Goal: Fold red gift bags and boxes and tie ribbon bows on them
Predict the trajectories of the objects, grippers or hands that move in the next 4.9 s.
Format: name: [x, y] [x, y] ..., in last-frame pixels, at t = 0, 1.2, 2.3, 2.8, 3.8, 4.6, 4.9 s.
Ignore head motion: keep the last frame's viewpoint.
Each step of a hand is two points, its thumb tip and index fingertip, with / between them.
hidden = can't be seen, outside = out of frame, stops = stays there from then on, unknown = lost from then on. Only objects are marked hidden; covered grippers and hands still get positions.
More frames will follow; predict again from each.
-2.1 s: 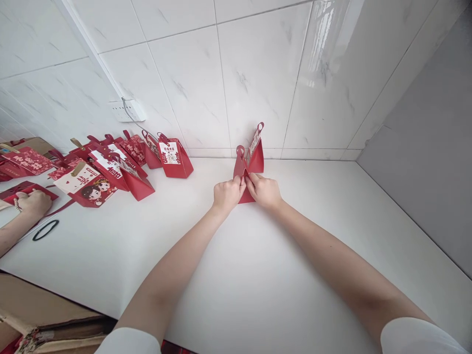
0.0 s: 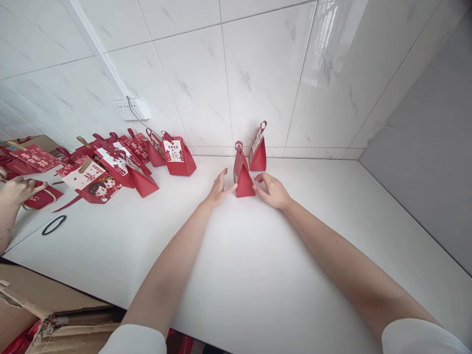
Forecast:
left hand: [234, 184]/[228, 169] [240, 187]/[237, 171] [234, 175]/[255, 191] [231, 175]/[254, 192] [231, 177]/[237, 174] [237, 186]/[237, 173] [236, 183]/[238, 174]
right hand: [256, 187]/[255, 181] [252, 190]/[252, 183] [245, 196]/[255, 165] [248, 192]/[253, 168] [253, 181]/[255, 170] [259, 181]/[258, 172] [259, 185]/[254, 171]

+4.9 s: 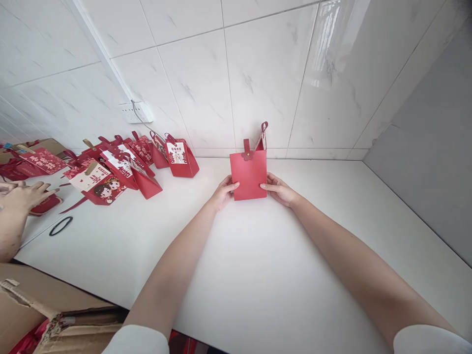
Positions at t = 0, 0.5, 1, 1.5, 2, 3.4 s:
red triangular gift box with loop handle: [249, 175] [246, 178] [250, 186] [250, 186] [249, 188] [246, 175]
left hand: [239, 184]/[241, 175] [235, 178]/[238, 177] [239, 182]/[246, 181] [239, 182]/[245, 184] [243, 185]/[246, 184] [244, 188]/[240, 193]
right hand: [262, 186]/[257, 172] [264, 179]/[257, 175] [261, 176]/[257, 161] [262, 174]/[256, 164] [254, 177]/[249, 163] [257, 190]/[258, 192]

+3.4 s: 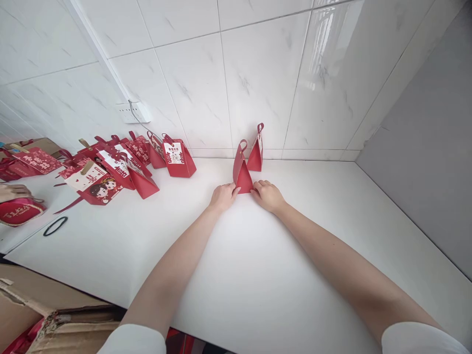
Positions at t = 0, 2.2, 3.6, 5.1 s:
red triangular gift box with loop handle: [243, 176] [230, 198] hidden hidden
left hand: [240, 188]/[236, 193] [198, 159]/[213, 165] unknown
right hand: [253, 190]/[254, 192] [266, 174]/[258, 193] [258, 194]/[260, 200] [252, 193]/[255, 201]

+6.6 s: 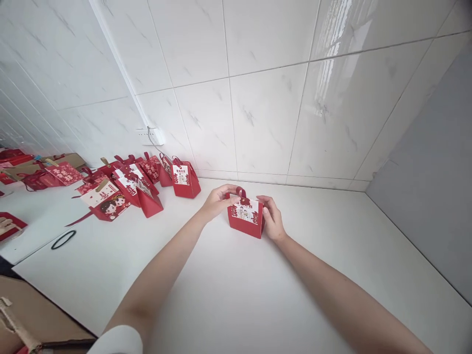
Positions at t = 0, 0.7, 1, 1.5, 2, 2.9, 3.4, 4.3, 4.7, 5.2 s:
red gift box with white illustrated card: [246, 216] [237, 236] [237, 238] [236, 239] [237, 240] [237, 239] [236, 234] [243, 228] stops
left hand: [240, 200]/[241, 193] [232, 212]/[236, 211] [229, 216]/[236, 217] [229, 221]/[234, 225] [243, 222]/[244, 226] [236, 227]/[240, 224] [228, 199]/[234, 197] [241, 214]/[241, 216] [239, 211]/[239, 218] [241, 214]/[243, 213]
right hand: [264, 208]/[258, 199] [246, 217]/[242, 215] [248, 217]/[243, 218] [248, 224]/[242, 225] [250, 225]/[240, 222] [253, 209]/[254, 211] [251, 217]/[254, 216] [250, 213]/[249, 218] [250, 213]/[248, 217] [252, 213]/[249, 211]

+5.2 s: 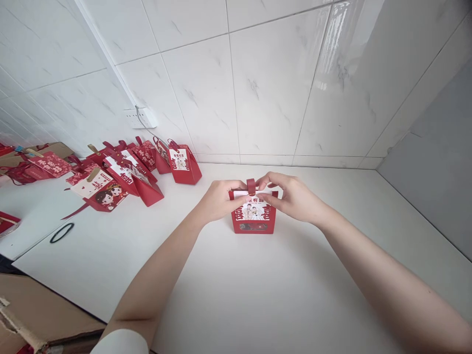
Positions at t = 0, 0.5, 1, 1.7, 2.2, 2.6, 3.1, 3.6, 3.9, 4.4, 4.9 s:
left hand: [252, 196]/[253, 196] [252, 189]/[245, 206] [248, 188]/[253, 189] [247, 189]/[252, 190] [251, 192]/[251, 191] [253, 191]/[250, 199] [251, 190]/[248, 197] [252, 190]/[248, 195] [252, 190]/[249, 195] [249, 195]/[251, 196] [249, 194]/[247, 197]
right hand: [264, 195]/[260, 193] [260, 186]/[254, 188] [262, 183]/[260, 189] [262, 190]/[262, 192] [261, 193]/[260, 195] stops

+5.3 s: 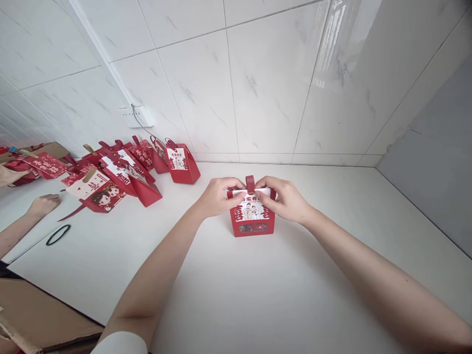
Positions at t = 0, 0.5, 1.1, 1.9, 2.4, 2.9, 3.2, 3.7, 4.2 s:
red gift box with white illustrated card: [252, 212] [254, 213] [254, 214] [259, 206] [250, 192] [248, 192] [249, 184] [248, 182] [251, 179]
left hand: [244, 194]/[246, 196] [245, 196]/[247, 197] [258, 199]/[259, 195] [251, 197]/[246, 180] [240, 192]/[228, 170] [241, 196]/[229, 175] [238, 193]/[236, 187] [236, 191]/[242, 188] [243, 200]/[242, 191]
right hand: [259, 194]/[256, 194] [261, 198]/[260, 196] [266, 191]/[257, 192] [263, 189]/[255, 175] [262, 187]/[261, 184] [258, 199]/[254, 188] [264, 188]/[261, 181] [263, 199]/[258, 197] [266, 189]/[257, 195]

